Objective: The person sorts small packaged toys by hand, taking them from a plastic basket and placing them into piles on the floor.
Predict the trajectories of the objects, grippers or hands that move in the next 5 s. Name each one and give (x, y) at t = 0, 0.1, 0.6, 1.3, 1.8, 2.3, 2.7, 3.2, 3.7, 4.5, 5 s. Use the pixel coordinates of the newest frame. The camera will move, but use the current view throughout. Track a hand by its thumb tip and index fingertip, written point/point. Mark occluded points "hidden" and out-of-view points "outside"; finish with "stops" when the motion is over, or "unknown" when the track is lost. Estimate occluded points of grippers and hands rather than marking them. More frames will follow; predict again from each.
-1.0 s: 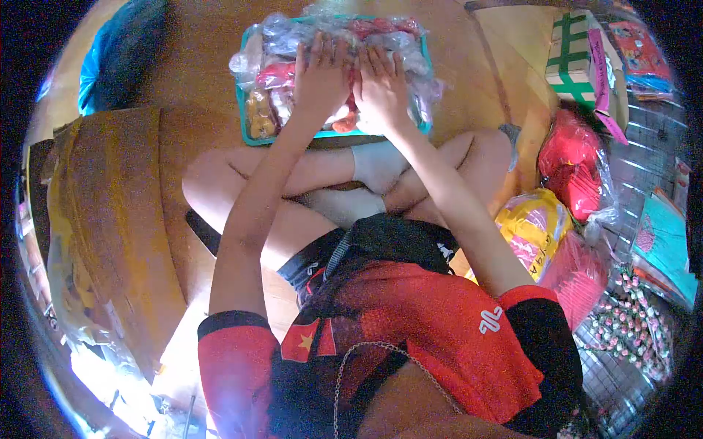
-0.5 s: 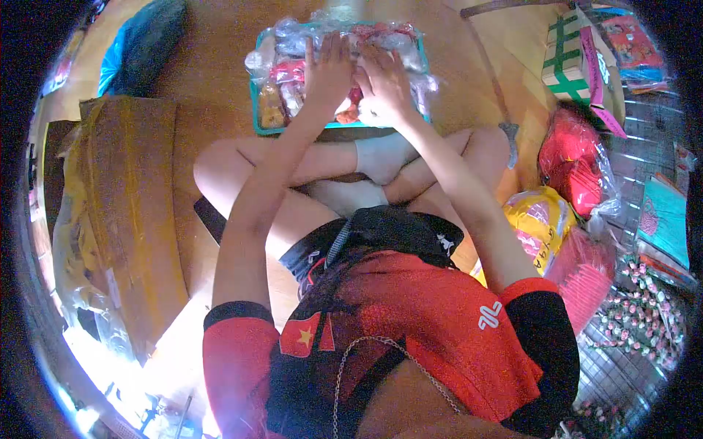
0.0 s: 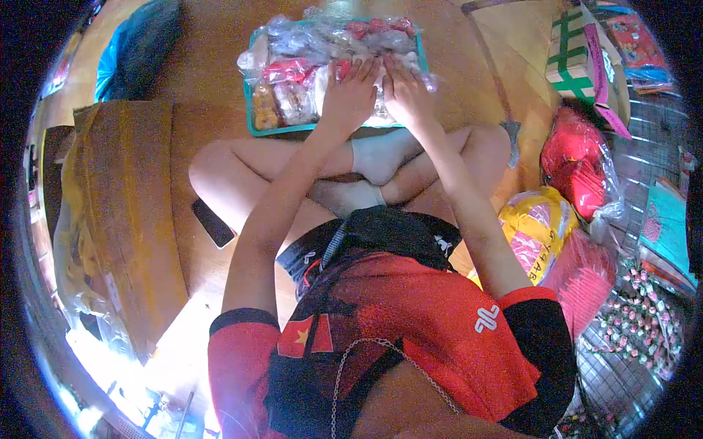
white plush toy in clear plastic bag: (381, 112) (381, 112) (381, 112) (381, 112) (381, 112) (381, 112) (381, 112) (381, 112) (381, 112) (398, 139) (400, 159)
left hand: (371, 88)/(375, 63) (371, 89)/(376, 63) (362, 102)/(369, 80) (209, 231)/(194, 224) (201, 198)/(189, 190) (402, 113)/(403, 93) (404, 112)/(400, 96) (410, 97)/(412, 85) (404, 85)/(417, 66) (384, 155)/(391, 130) (394, 163)/(390, 143)
right hand: (387, 76)/(387, 57) (388, 75)/(388, 60) (384, 67)/(385, 69) (458, 79)/(442, 76) (426, 87)/(437, 71) (415, 97)/(435, 74) (413, 98)/(423, 79) (413, 103)/(424, 82) (412, 91)/(414, 84) (442, 123)/(458, 101) (414, 182)/(414, 152)

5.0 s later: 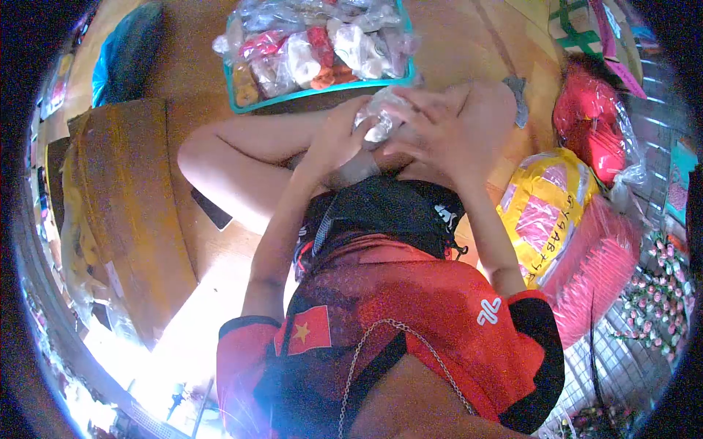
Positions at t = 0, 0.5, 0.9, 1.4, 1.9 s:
white plush toy in clear plastic bag: (381, 115) (363, 79) (356, 65) (361, 71) (353, 65)
left hand: (375, 120)/(370, 100) (356, 91)/(356, 64) (336, 78)/(341, 66) (346, 90)/(349, 74) (349, 80)/(344, 62)
right hand: (398, 138)/(391, 103) (371, 88)/(377, 62) (364, 79)/(369, 58) (374, 85)/(380, 54) (368, 78)/(368, 51)

